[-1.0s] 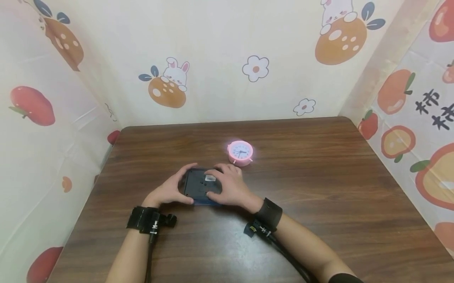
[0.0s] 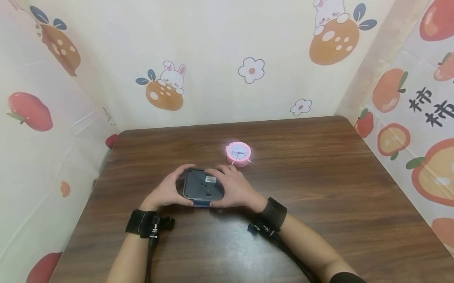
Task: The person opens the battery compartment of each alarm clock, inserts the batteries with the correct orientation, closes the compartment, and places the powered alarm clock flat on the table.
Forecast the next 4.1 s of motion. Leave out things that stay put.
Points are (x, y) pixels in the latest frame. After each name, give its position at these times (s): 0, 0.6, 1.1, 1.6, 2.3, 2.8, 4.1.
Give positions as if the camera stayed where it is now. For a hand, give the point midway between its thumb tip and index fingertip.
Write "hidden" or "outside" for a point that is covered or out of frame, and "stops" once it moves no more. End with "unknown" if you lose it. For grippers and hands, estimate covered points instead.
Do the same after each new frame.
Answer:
left hand: (194, 185) (192, 177) (195, 177) (195, 179) (203, 182) (205, 185) (207, 188)
right hand: (206, 189) (206, 186) (205, 187) (208, 188) (208, 182) stops

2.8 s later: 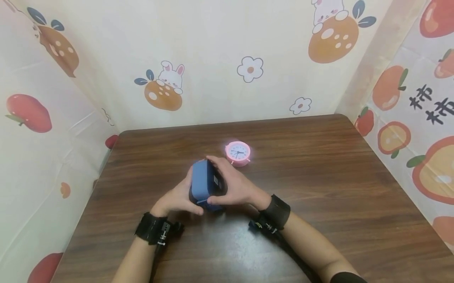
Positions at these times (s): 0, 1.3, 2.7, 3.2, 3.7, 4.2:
left hand: (204, 184) (206, 188) (196, 189) (197, 190) (196, 185) (196, 185)
right hand: (206, 179) (206, 179) (209, 179) (209, 182) (213, 183) (214, 186)

